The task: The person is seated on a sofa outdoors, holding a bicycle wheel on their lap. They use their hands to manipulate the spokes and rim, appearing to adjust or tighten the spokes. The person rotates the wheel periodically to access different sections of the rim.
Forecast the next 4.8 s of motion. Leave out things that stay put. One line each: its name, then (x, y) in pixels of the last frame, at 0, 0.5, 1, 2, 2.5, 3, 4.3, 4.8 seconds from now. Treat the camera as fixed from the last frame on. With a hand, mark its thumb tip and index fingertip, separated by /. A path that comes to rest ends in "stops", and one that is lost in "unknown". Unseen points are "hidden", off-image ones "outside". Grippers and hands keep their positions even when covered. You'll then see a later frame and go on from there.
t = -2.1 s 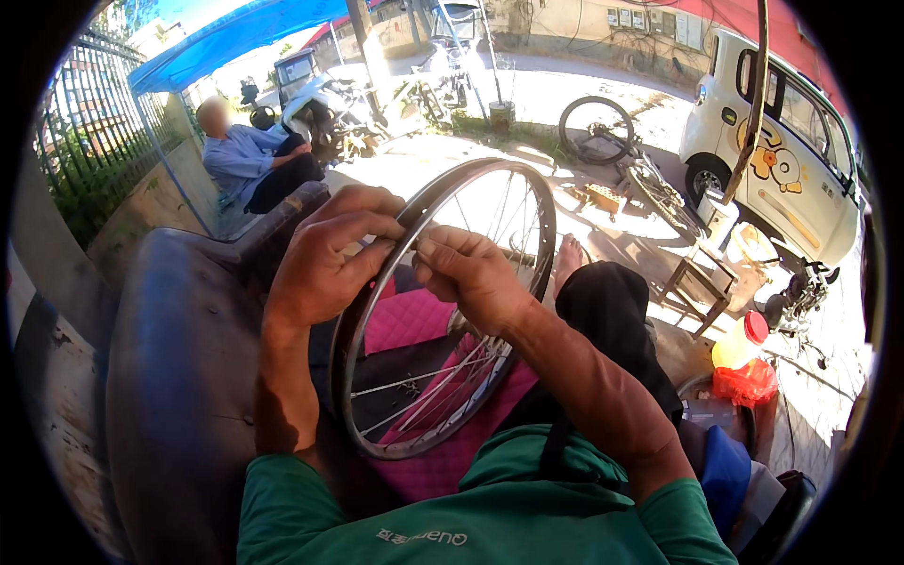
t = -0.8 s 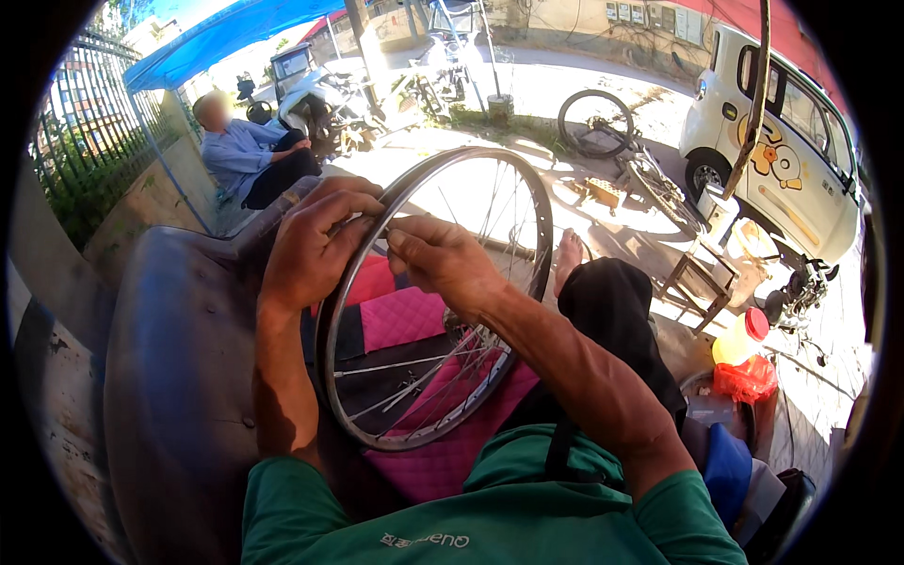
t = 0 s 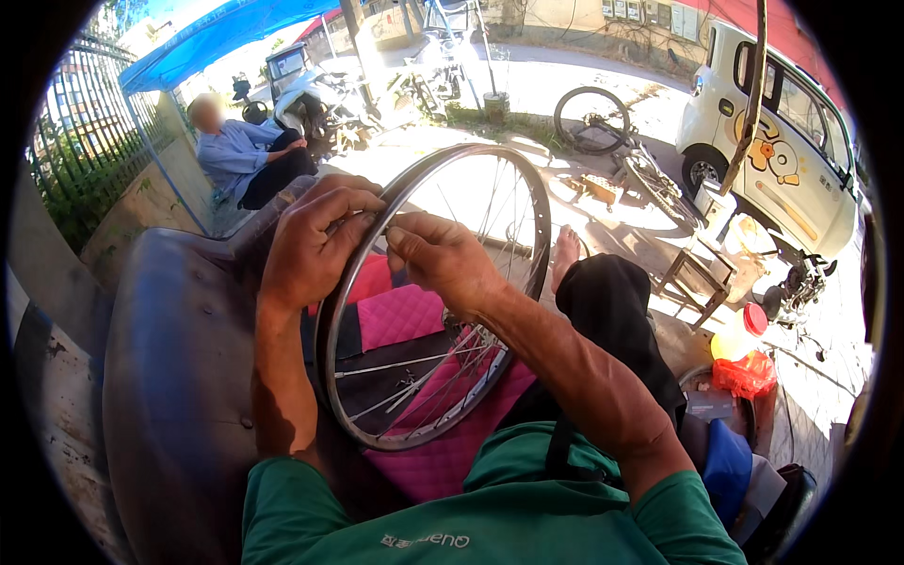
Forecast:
metal spoked bicycle wheel: (435, 297) (433, 297) (429, 298) (414, 309) (411, 311) (419, 314) (434, 331) (436, 328)
left hand: (368, 217)/(377, 207) (376, 223)/(383, 208) (369, 217)/(382, 205) (381, 218)/(392, 207) (384, 221)/(391, 210) (404, 231)/(405, 218) (434, 262)/(442, 248) (430, 255)/(443, 246)
right hand: (393, 235)/(379, 238) (395, 230)/(382, 237) (400, 226)/(390, 238) (421, 225)/(409, 230) (415, 225)/(409, 237) (437, 233)/(426, 240) (471, 276)/(453, 286) (467, 266)/(452, 282)

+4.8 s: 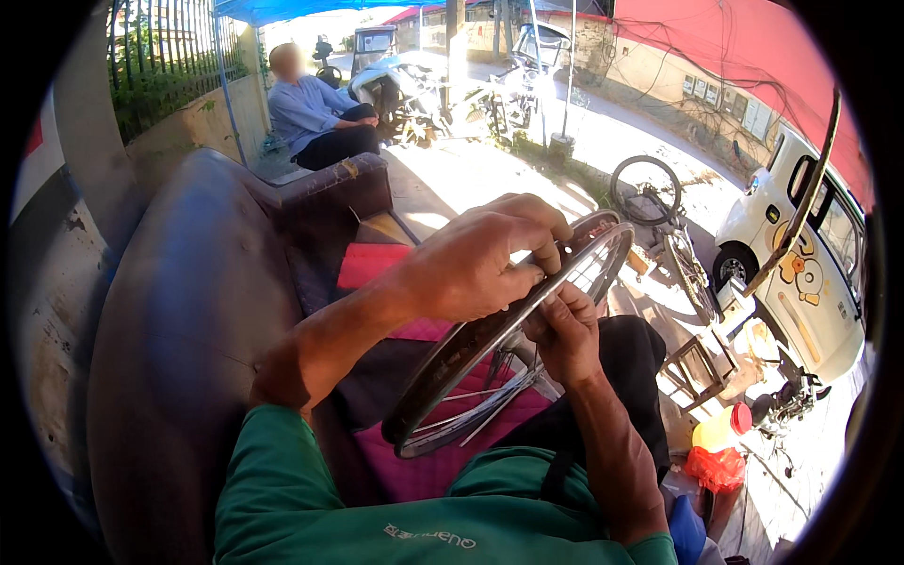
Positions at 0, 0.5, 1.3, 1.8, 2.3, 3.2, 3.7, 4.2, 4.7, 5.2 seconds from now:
metal spoked bicycle wheel: (508, 335) (521, 331) (507, 334) (502, 334) (508, 330) (524, 337) (523, 331) (526, 332) (539, 340) (557, 343)
left hand: (532, 271)/(545, 267) (533, 268)/(553, 258) (545, 241)/(559, 231) (541, 231)/(552, 221) (534, 219)/(543, 212) (575, 247)/(570, 232) (583, 250)/(590, 225) (588, 236)/(597, 227) (500, 286)/(495, 283) (421, 387)/(422, 376)
right hand: (547, 290)/(530, 299) (555, 279)/(532, 284) (563, 274)/(546, 262) (569, 271)/(555, 253) (565, 293)/(567, 277) (538, 335)/(522, 326) (539, 332)/(521, 327) (539, 329)/(524, 316) (545, 349)/(527, 339) (586, 341)/(567, 326)

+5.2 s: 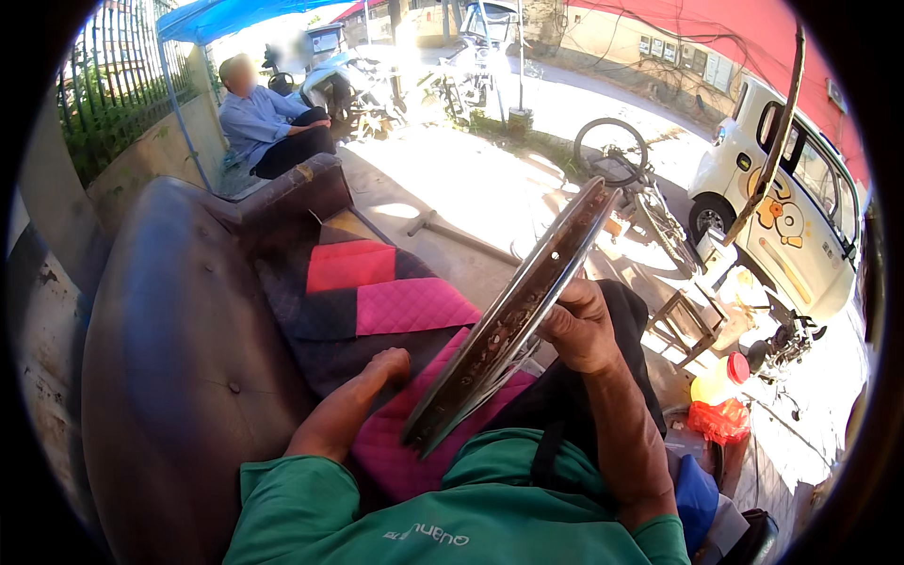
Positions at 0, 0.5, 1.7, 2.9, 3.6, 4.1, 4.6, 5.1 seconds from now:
metal spoked bicycle wheel: (511, 319) (516, 322) (472, 362) (475, 358) (497, 357) (510, 353) stops
small metal spoke nipple: hidden hidden (479, 287) hidden hidden (471, 314) (465, 303) (470, 299)
left hand: (402, 380)/(402, 369) (406, 350)/(405, 345) (462, 296)/(467, 272) (484, 310)/(492, 296) (475, 327)/(492, 307) (472, 320)/(490, 298) (471, 313)/(491, 290) (468, 312)/(492, 293)
right hand: (542, 313)/(519, 299) (551, 316)/(532, 303) (521, 312)/(498, 307) (509, 329)/(489, 327) (500, 331)/(475, 331) (491, 330)/(464, 327) (494, 328)/(464, 327) (492, 324)/(469, 335)

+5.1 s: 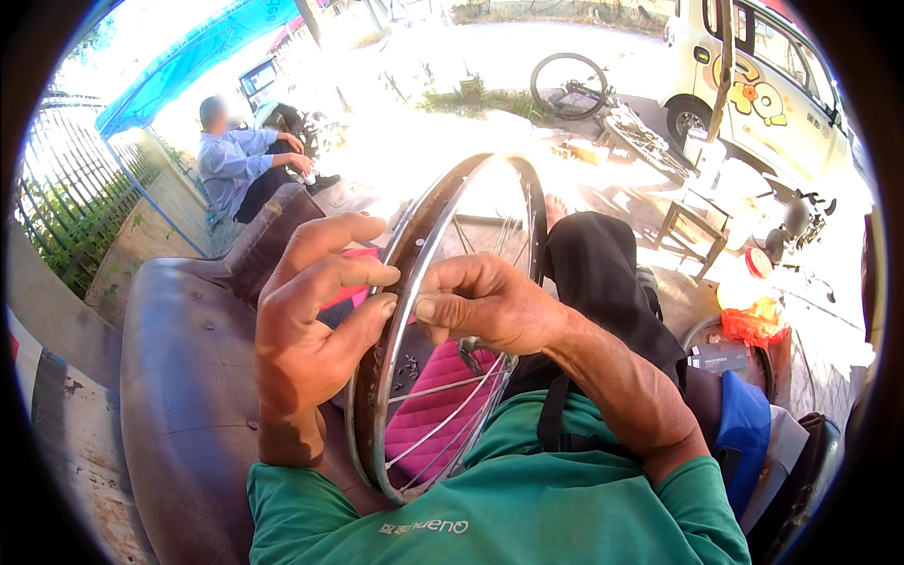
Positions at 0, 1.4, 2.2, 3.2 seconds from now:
metal spoked bicycle wheel: (446, 328) (418, 334) (404, 345) (406, 348)
left hand: (382, 301)/(389, 278) (386, 278)/(384, 266) (397, 269)/(390, 258) (399, 265)/(387, 255)
right hand: (417, 304)/(404, 322) (417, 283)/(403, 285) (427, 275)/(416, 268) (430, 266)/(415, 257)

